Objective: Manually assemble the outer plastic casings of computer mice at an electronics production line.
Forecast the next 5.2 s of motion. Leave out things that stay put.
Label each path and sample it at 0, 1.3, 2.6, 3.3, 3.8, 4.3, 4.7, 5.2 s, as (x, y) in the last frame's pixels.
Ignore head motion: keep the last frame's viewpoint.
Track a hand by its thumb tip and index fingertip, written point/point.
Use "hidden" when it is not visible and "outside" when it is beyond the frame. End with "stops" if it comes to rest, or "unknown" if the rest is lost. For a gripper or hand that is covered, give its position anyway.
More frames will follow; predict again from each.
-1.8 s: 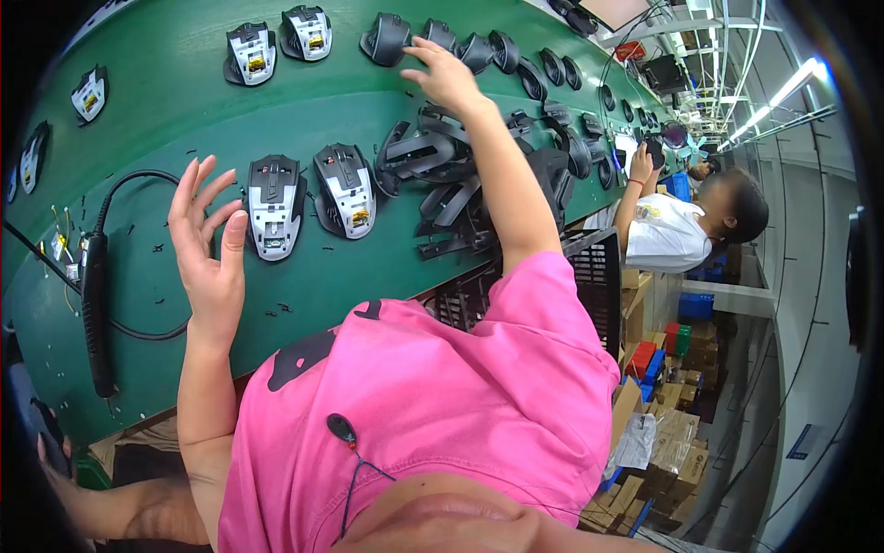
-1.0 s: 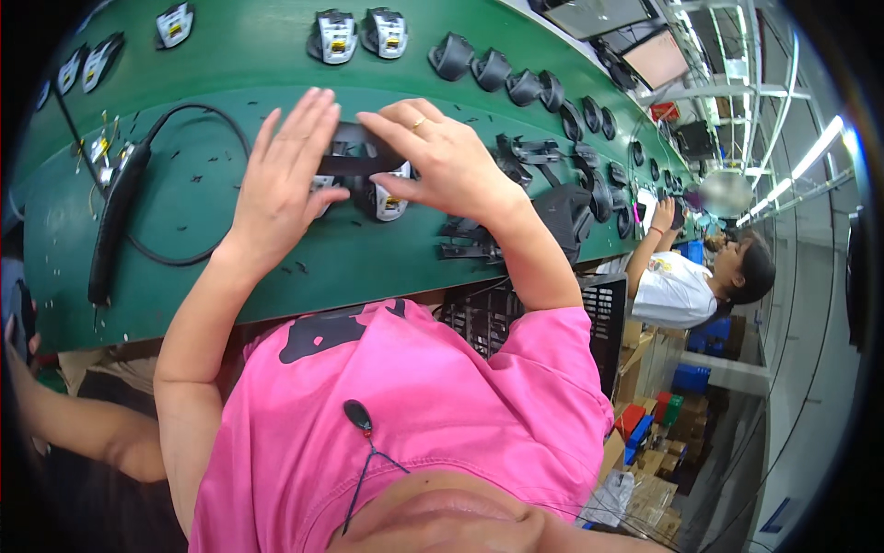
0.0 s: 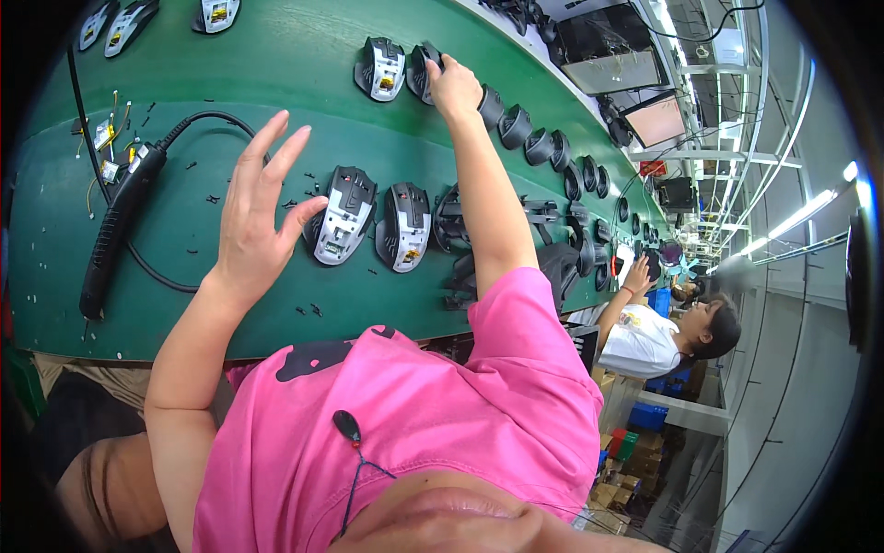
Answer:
black mouse top cover: (425, 69) (294, 192) (335, 201) (306, 196) (383, 82) stops
computer mouse body: (423, 75) (291, 192) (335, 206) (306, 201) (383, 82) stops
black mouse top cover: hidden hidden hidden hidden (469, 223) (469, 212) (414, 228) (355, 220)
left hand: (314, 196)/(304, 128) (254, 145)/(284, 140) (258, 156)/(298, 137) (296, 202)/(293, 158) (322, 197)/(307, 135) (322, 202)/(327, 153) (339, 226)/(366, 168) (333, 232)/(341, 182)
right hand: (427, 63)/(445, 59) (309, 205)/(315, 145) (338, 224)/(349, 169) (304, 210)/(318, 160) (403, 103)/(406, 72) (489, 208)/(473, 185) (414, 230)/(406, 178) (377, 234)/(356, 179)

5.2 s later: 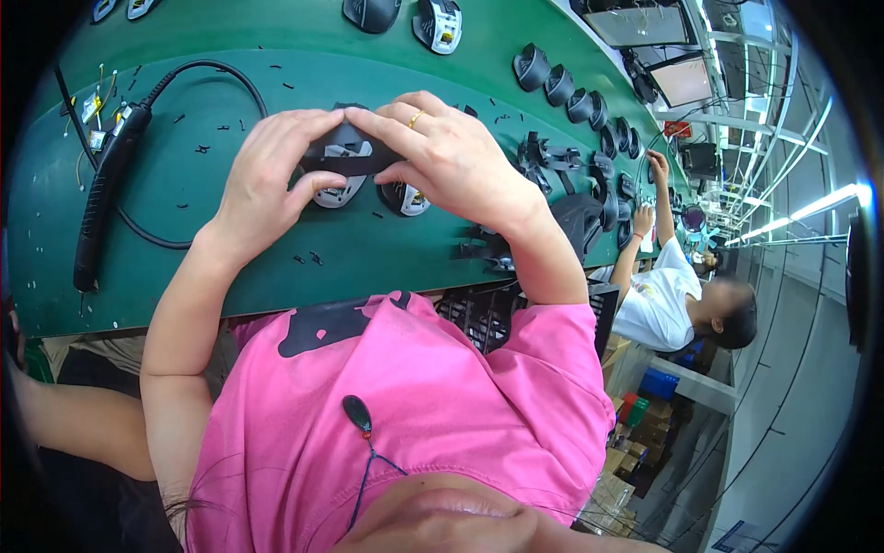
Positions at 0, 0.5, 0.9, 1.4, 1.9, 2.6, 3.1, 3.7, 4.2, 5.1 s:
black mouse top cover: (345, 147) (340, 142) (396, 45) (443, 18) (427, 8) (244, 138) (274, 180) (478, 31) (501, 43) (501, 43)
computer mouse body: (438, 25) (438, 25) (438, 25) (443, 26) (431, 13) (275, 126) (291, 176) (478, 32) (501, 43) (501, 43)
black mouse top cover: hidden hidden (454, 146) (454, 146) (454, 146) (454, 146) (454, 146) (454, 146) (461, 152) (358, 157)
left hand: (334, 174)/(340, 117) (329, 156)/(330, 117) (252, 95)/(254, 63) (256, 104)/(256, 65) (264, 104)/(260, 58) (234, 87)/(297, 84) (277, 95)/(331, 106) (262, 87)/(303, 81) (274, 99)/(310, 94) (293, 145)/(307, 98)
right hand: (383, 173)/(358, 112) (380, 162)/(347, 110) (405, 86)/(421, 17) (433, 24)/(466, 14) (421, 19)/outside (317, 138)/(284, 86) (334, 233)/(301, 242) (460, 56)/(475, 24) (467, 125)/(477, 113) (339, 194)/(335, 112)

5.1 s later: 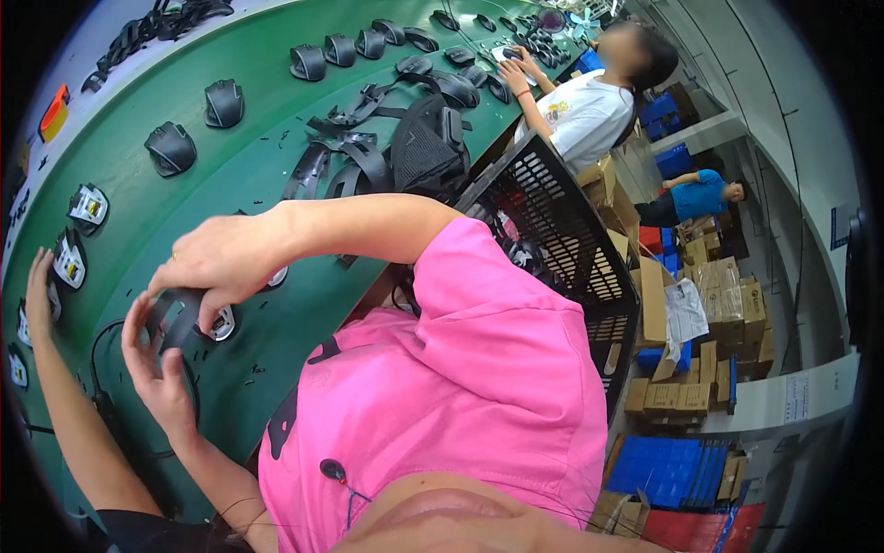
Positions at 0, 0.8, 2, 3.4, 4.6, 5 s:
black mouse top cover: (177, 318) (130, 261) (77, 263) (109, 352) (199, 235) (262, 197)
computer mouse body: (88, 207) (88, 207) (108, 219) (156, 291) (201, 252) (246, 224)
left hand: (166, 337)/(148, 303) (142, 335)/(111, 310) (126, 333)/(102, 320) (128, 362)/(106, 312) (201, 269)/(171, 231) (258, 225)/(235, 190)
right hand: (211, 333)/(160, 297) (155, 267)/(121, 242) (90, 241)/(84, 214) (162, 312)/(119, 285) (222, 257)/(193, 205) (274, 232)/(251, 176)

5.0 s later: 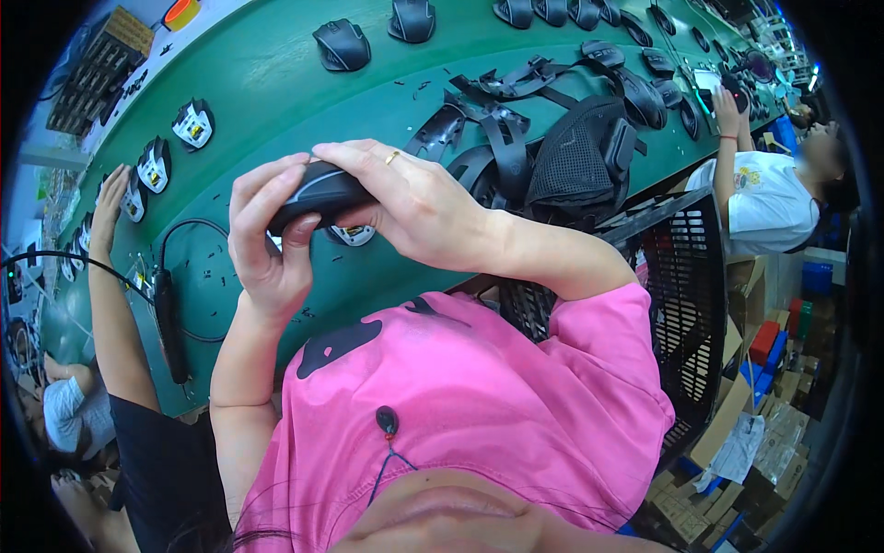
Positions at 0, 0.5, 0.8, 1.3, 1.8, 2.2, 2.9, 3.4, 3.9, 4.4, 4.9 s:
black mouse top cover: (318, 194) (354, 163) (367, 108) (292, 36) (301, 37) stops
computer mouse body: (318, 198) (353, 166) (367, 108) (292, 36) (301, 37) stops
black mouse top cover: (522, 80) (522, 80) (522, 80) (511, 70) (476, 40) (387, 113) (394, 112) (344, 188) (358, 181) (339, 217) (346, 219)
computer mouse body: (352, 231) (352, 231) (352, 231) (352, 231) (352, 231) (352, 231) (352, 231) (345, 210) (355, 197) (332, 228) (344, 226)
left hand: (322, 210)/(295, 171) (349, 185)/(326, 143) (343, 113)/(340, 82) (297, 82)/(297, 55) (416, 107)/(405, 25) (350, 162)/(337, 104) (289, 177)/(251, 150) (358, 234)/(311, 181) (350, 193)/(319, 153) (307, 176)/(316, 154) (300, 193)/(315, 171)
right hand: (348, 213)/(326, 152) (367, 182)/(355, 126) (374, 133)/(387, 85) (495, 89)/(475, 74) (495, 34)/(462, 25) (398, 113)/(400, 87) (400, 144)/(396, 85) (354, 222)/(358, 163) (367, 186)/(372, 142) (329, 207)/(348, 152) (319, 220)/(340, 164)

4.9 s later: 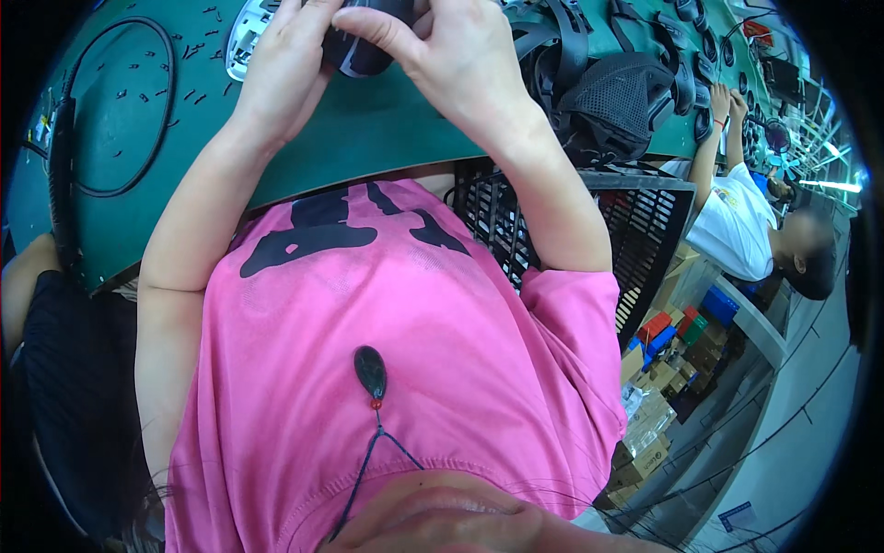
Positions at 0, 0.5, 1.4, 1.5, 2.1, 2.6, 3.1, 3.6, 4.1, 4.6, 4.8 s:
black mouse top cover: (367, 30) (350, 32) (322, 34) outside outside outside stops
computer mouse body: (365, 36) (346, 34) (318, 37) outside outside outside stops
black mouse top cover: outside outside outside outside outside outside (249, 18) (199, 8) hidden hidden hidden
left hand: outside outside outside outside outside (331, 16)/outside (252, 44)/outside (209, 39)/(193, 13) (166, 23)/(130, 7) (143, 29)/(131, 5) (86, 52)/(126, 7)
right hand: (347, 12)/outside (366, 19)/outside (323, 65)/(257, 48) unknown

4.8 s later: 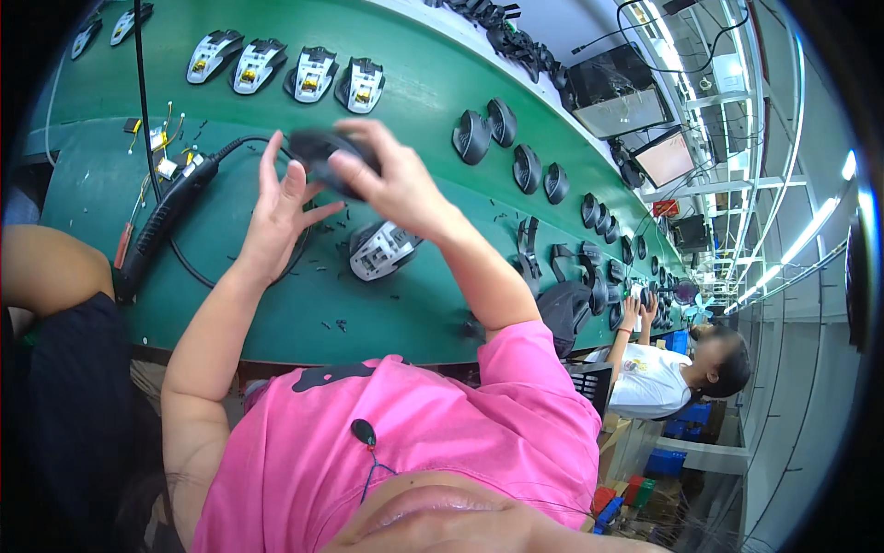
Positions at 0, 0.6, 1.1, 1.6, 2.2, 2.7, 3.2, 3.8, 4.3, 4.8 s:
black mouse top cover: (331, 159) (306, 206) (326, 245) (342, 178) (345, 208) (451, 108) (415, 112) (452, 131) stops
computer mouse body: (331, 162) (304, 211) (325, 247) (345, 181) (349, 211) (456, 110) (416, 113) (452, 131) stops
black mouse top cover: (528, 246) (528, 246) (528, 246) (528, 246) (528, 246) (528, 236) (541, 221) (502, 245) (480, 273) (516, 245)
left hand: (287, 159)/(297, 138) (271, 154)/(328, 164) (307, 182)/(346, 194) (332, 204)/(330, 166) (335, 210)/(335, 183) (425, 105)/(446, 97) (394, 126)/(412, 108) (479, 268)/(487, 233) (457, 283)/(470, 244) (455, 217)/(444, 200)
right hand: (337, 162)/(344, 122) (339, 224)/(309, 193) (353, 256)/(331, 229) (349, 198)/(363, 138) (351, 227)/(358, 184) (510, 233)/(536, 227) (535, 230)/(536, 218) (502, 253)/(512, 218) (480, 287)/(485, 247) (506, 263)/(529, 227)

